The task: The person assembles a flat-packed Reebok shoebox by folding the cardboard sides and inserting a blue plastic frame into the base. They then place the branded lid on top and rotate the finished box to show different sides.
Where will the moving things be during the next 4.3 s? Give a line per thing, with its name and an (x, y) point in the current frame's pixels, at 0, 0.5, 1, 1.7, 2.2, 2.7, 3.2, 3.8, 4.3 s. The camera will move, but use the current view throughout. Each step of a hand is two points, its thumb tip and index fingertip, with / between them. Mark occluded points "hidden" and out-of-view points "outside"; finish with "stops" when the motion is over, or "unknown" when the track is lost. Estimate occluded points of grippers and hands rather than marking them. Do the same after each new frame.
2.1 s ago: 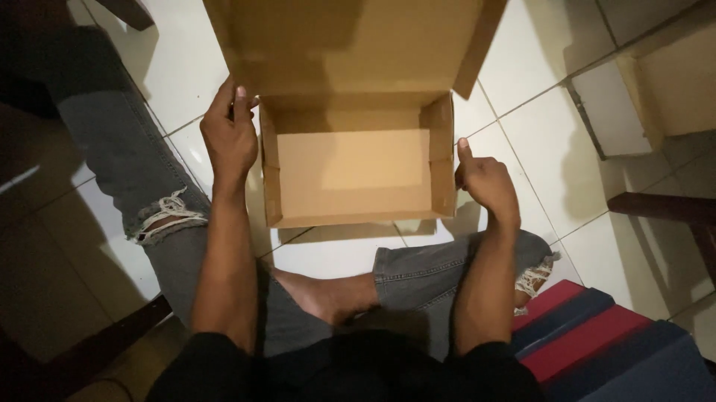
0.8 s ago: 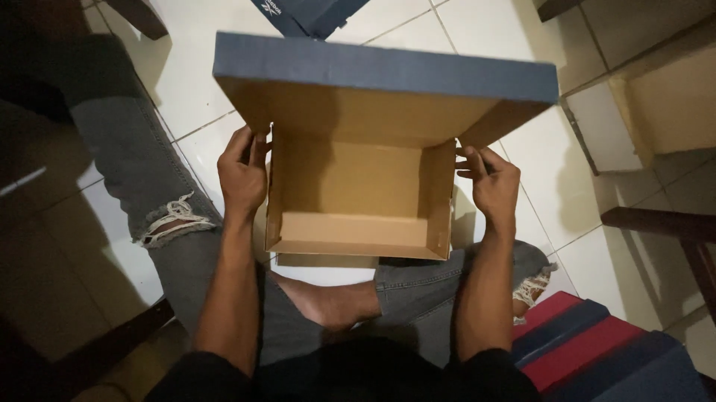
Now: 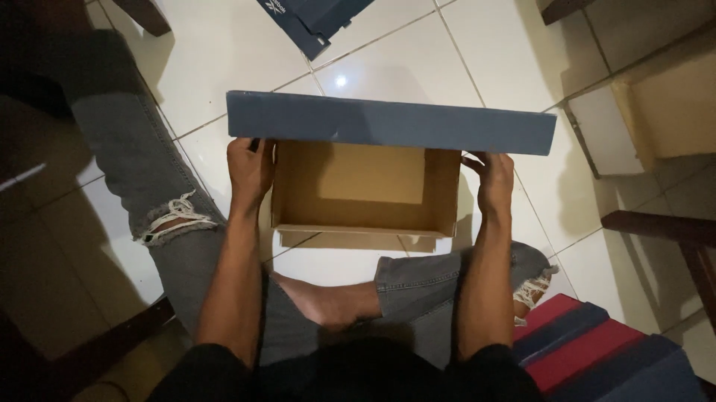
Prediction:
navy and red Reebok shoebox: (369, 176) (371, 172) (370, 174) (369, 174) (371, 168) (378, 166) (413, 160) (337, 201) (363, 191)
left hand: (261, 136)/(271, 133) (276, 147)/(267, 116) (266, 150)/(270, 135) (281, 165)/(275, 140) (286, 155)/(278, 134) (265, 153)/(267, 140) (335, 230)/(281, 125) (399, 274)/(400, 156) (257, 211)/(163, 137)
right hand: (487, 139)/(471, 130) (478, 144)/(461, 133) (452, 155)/(465, 131) (440, 161)/(462, 136) (442, 153)/(462, 131) (452, 146)/(459, 131) (560, 180)/(532, 125) (493, 164)/(489, 123) (435, 224)/(474, 135)

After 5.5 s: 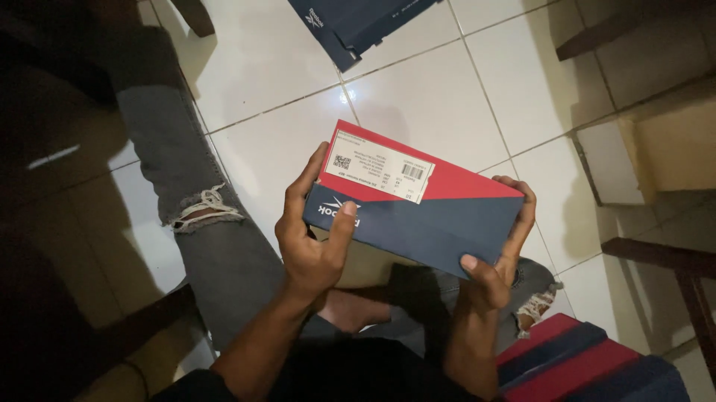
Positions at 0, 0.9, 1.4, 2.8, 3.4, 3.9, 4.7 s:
navy and red Reebok shoebox: (414, 201) (416, 200) (385, 130) (385, 171) (396, 175) (402, 175) (412, 181)
left hand: (349, 207)/(315, 155) (348, 206)/(311, 156) (465, 266)/(476, 257) (305, 162)/(285, 141) (322, 163)/(298, 143) (341, 160)/(313, 140) (302, 133)/(329, 91)
right hand: (465, 257)/(530, 179) (471, 252)/(529, 179) (522, 212)/(494, 177) (435, 228)/(504, 192) (449, 225)/(515, 185) (402, 193)/(445, 153) (395, 227)/(438, 152)

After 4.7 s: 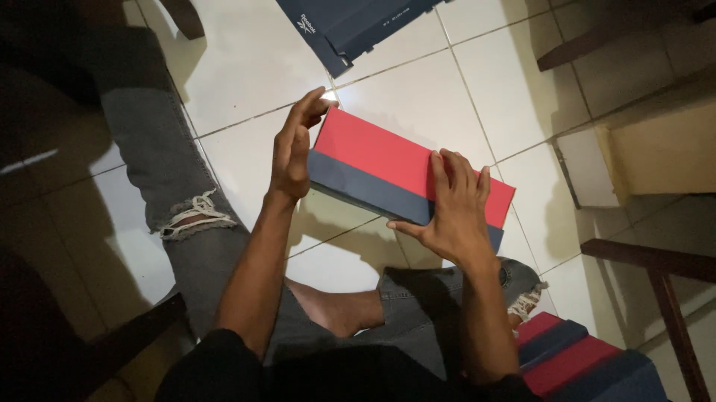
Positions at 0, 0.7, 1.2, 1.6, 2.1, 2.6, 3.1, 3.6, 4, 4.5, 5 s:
navy and red Reebok shoebox: (405, 181) (412, 147) (397, 166) (413, 161) (415, 156) (415, 156) (416, 156) (414, 159) (417, 164) (410, 163) (406, 162)
left hand: (296, 131)/(322, 90) (251, 134)/(284, 81) (338, 178)/(308, 118) (379, 208)/(360, 172) (381, 201)/(364, 174) (380, 199)/(384, 188) (388, 202)/(384, 185) (407, 209)/(395, 190) (371, 207)/(346, 161) (314, 175)/(315, 132) (310, 164)/(311, 128)
right hand: (389, 227)/(431, 152) (419, 236)/(460, 179) (397, 231)/(402, 223) (411, 228)/(446, 204) (421, 220)/(445, 200) (428, 219)/(439, 203) (428, 229)/(465, 206) (451, 237)/(473, 229) (448, 244)/(513, 213) (469, 250)/(503, 213) (488, 250)/(501, 208)

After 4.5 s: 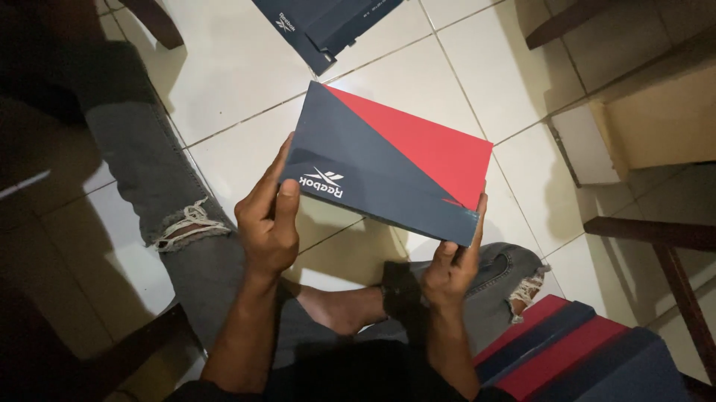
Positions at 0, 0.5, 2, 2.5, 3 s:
navy and red Reebok shoebox: (388, 164) (384, 164) (387, 180) (390, 173) (406, 153)
left hand: (290, 185)/(289, 142) (286, 175)/(284, 138) (252, 195)/(295, 102) (252, 174)/(289, 89) (263, 176)/(289, 147)
right hand: (457, 246)/(490, 205) (475, 245)/(486, 201) (543, 254)/(503, 154) (436, 243)/(464, 199) (501, 154)/(479, 141)

